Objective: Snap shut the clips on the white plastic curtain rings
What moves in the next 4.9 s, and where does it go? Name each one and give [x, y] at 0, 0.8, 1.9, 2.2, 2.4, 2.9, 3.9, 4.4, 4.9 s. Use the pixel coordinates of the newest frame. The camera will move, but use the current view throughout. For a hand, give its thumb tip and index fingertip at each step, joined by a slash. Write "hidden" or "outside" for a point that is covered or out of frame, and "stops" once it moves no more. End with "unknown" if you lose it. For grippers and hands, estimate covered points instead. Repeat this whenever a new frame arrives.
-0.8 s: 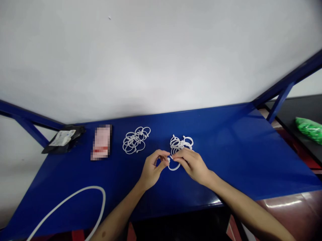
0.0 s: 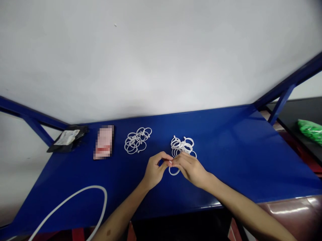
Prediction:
white plastic curtain ring: [142, 145] [149, 146] [170, 166] [171, 169] [172, 172] hidden hidden hidden hidden
left hand: [173, 160]/[172, 161] [154, 149]/[156, 147] [169, 161]/[168, 156] [171, 164]/[168, 158] [173, 167]/[168, 163] [146, 144]/[143, 142] [171, 160]/[168, 156] [171, 158]/[167, 156] [143, 139]/[142, 137]
right hand: [175, 166]/[170, 167] [184, 145]/[182, 144] [175, 160]/[170, 158] [173, 163]/[172, 164] [174, 168]/[171, 168] [186, 144]/[182, 143] [176, 160]/[172, 158] [175, 163]/[170, 163] [187, 142]/[184, 135]

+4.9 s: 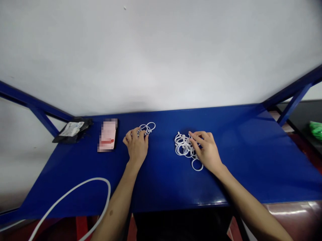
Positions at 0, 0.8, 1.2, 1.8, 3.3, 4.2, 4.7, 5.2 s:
white plastic curtain ring: [151, 126] [151, 126] [151, 126] [151, 126] [151, 126] [151, 128] [178, 155] [176, 165]
left hand: [147, 135]/[146, 132] [174, 157]/[173, 156] [173, 155]/[172, 156] [151, 138]/[150, 138] [174, 154]/[171, 157] [156, 139]/[154, 131] [171, 153]/[173, 153] [173, 154]/[172, 159]
right hand: [191, 139]/[188, 133] [180, 158]/[177, 156] [178, 161]/[175, 160] [190, 139]/[187, 133] [179, 156]/[177, 156] [188, 142]/[185, 138] [179, 157]/[175, 150] [177, 163]/[174, 163]

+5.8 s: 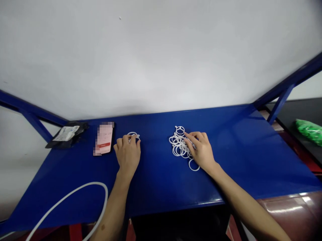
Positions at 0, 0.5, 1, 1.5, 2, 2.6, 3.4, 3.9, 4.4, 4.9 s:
white plastic curtain ring: hidden hidden hidden hidden hidden hidden [171, 155] [172, 160] [172, 162] hidden
left hand: [139, 140]/[136, 136] [138, 138]/[138, 138] [167, 155]/[167, 159] [165, 152]/[169, 148] [169, 155]/[169, 153] [140, 143]/[136, 142] [166, 156]/[165, 161] [170, 154]/[167, 154] [169, 153]/[167, 155] [135, 141]/[132, 138]
right hand: [186, 140]/[184, 133] [182, 145]/[178, 140] [176, 154]/[174, 163] [176, 153]/[172, 150] [174, 161]/[172, 162] [185, 141]/[182, 135] [176, 154]/[171, 149] [176, 157]/[172, 154] [175, 160]/[169, 159] [187, 140]/[182, 134]

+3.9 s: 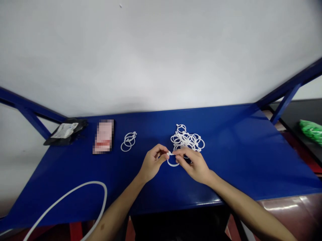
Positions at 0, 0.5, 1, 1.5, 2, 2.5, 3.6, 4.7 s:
white plastic curtain ring: hidden hidden hidden [155, 149] [173, 153] [174, 159] [174, 165] hidden
white plastic curtain ring: hidden hidden hidden hidden [138, 148] [138, 148] [138, 148] [165, 150]
left hand: [171, 154]/[167, 153] [170, 152]/[168, 154] [135, 140]/[132, 136] [155, 143]/[152, 144] [166, 151]/[166, 150] [171, 159]/[172, 157] [173, 160]/[170, 158] [162, 152]/[165, 152]
right hand: [177, 156]/[173, 153] [176, 159]/[170, 158] [188, 140]/[183, 133] [180, 150]/[175, 144] [174, 158]/[175, 157] [177, 156]/[174, 147] [176, 161]/[173, 163] [177, 157]/[172, 146]

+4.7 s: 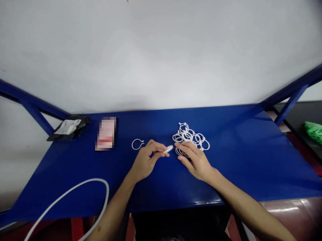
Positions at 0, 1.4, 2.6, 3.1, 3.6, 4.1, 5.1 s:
white plastic curtain ring: [168, 149] [179, 157] hidden hidden hidden hidden hidden
white plastic curtain ring: [137, 144] [137, 144] [171, 154] [178, 160] [179, 162] hidden hidden
left hand: [165, 151]/[167, 151] [166, 148]/[163, 147] [166, 146]/[164, 148] [173, 155]/[170, 152] [173, 154]/[170, 153] [166, 149]/[165, 142] [166, 150]/[165, 141]
right hand: [180, 157]/[174, 145] [181, 154]/[178, 154] [172, 163]/[168, 152] [180, 153]/[174, 150] [179, 159]/[173, 157] [190, 138]/[187, 130] [173, 157]/[177, 132]

